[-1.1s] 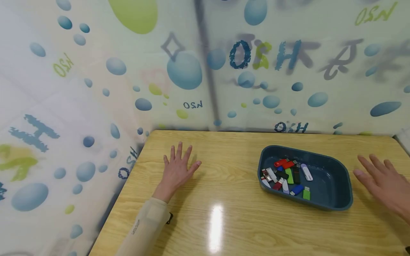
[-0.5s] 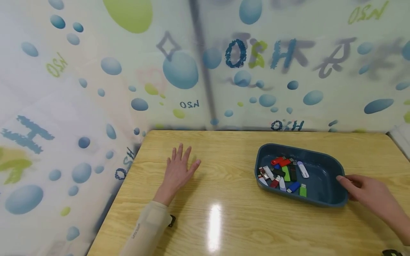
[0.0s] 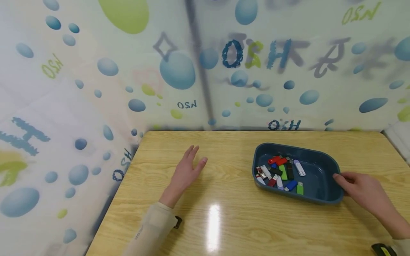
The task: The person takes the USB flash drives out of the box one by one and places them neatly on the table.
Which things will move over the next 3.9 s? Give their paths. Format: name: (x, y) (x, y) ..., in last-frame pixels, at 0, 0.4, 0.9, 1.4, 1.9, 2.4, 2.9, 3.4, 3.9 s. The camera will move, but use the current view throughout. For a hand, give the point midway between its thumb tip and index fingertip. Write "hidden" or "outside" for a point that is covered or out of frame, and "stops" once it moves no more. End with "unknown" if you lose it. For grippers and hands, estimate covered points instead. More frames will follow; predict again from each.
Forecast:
dark blue plastic box: (298, 174) (289, 170) (275, 164) (266, 158) (263, 156) stops
black USB flash drive: (275, 171) (275, 171) (275, 171) (275, 171) (275, 171) (275, 171) (261, 162) (253, 156) (247, 152)
left hand: (199, 153) (223, 157) (230, 158) (226, 156) stops
right hand: (332, 179) (321, 175) (304, 166) (294, 159) (292, 149) (253, 154) (240, 159) (240, 158) (243, 157)

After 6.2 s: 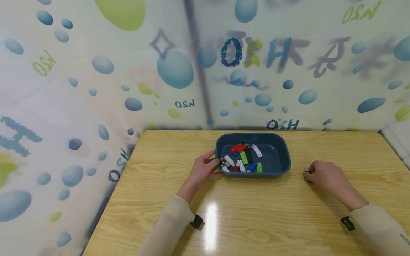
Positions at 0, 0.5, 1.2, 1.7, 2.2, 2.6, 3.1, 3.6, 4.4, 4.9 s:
green USB flash drive: (259, 168) (259, 168) (259, 168) (259, 166) (258, 164) (259, 162) (261, 157) (268, 154) (294, 153) (313, 157)
right hand: (306, 178) (300, 163) (259, 161) (255, 169) (256, 169) (257, 165) (257, 158) (263, 156) (290, 155) (309, 160)

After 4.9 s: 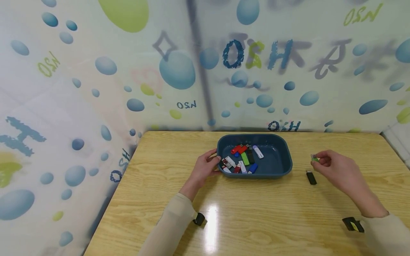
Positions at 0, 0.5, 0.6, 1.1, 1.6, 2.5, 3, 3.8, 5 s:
green USB flash drive: (315, 159) (322, 164) (322, 166) (321, 170) (319, 172) (322, 177) stops
right hand: (311, 162) (319, 167) (319, 168) (319, 173) (318, 174) (314, 160) (288, 149) (258, 146) (256, 154)

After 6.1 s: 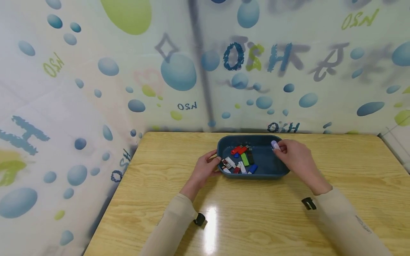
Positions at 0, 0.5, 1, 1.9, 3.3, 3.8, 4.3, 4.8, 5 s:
lavender and white USB flash drive: (275, 146) (294, 147) (311, 151) (331, 164) (328, 174) (328, 174) (329, 176) stops
right hand: (272, 149) (290, 151) (308, 155) (330, 167) (328, 177) (327, 176) (296, 162) (258, 162) (252, 167)

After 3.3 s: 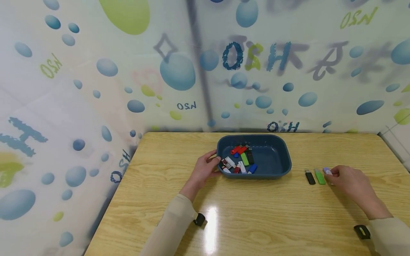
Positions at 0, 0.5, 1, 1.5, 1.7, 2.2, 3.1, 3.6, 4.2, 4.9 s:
blue USB flash drive: (252, 169) (252, 169) (252, 169) (252, 169) (252, 169) (252, 170) (253, 165) (270, 162) (294, 160) (322, 160)
right hand: (328, 176) (327, 175) (296, 161) (258, 162) (251, 166) (247, 173) (248, 168) (263, 164) (288, 163) (316, 163)

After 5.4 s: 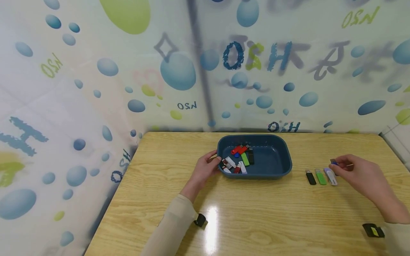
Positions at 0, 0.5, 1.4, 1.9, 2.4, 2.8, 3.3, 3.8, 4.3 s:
blue USB flash drive: (334, 163) (342, 167) (342, 175) (342, 179) stops
right hand: (330, 165) (339, 169) unknown

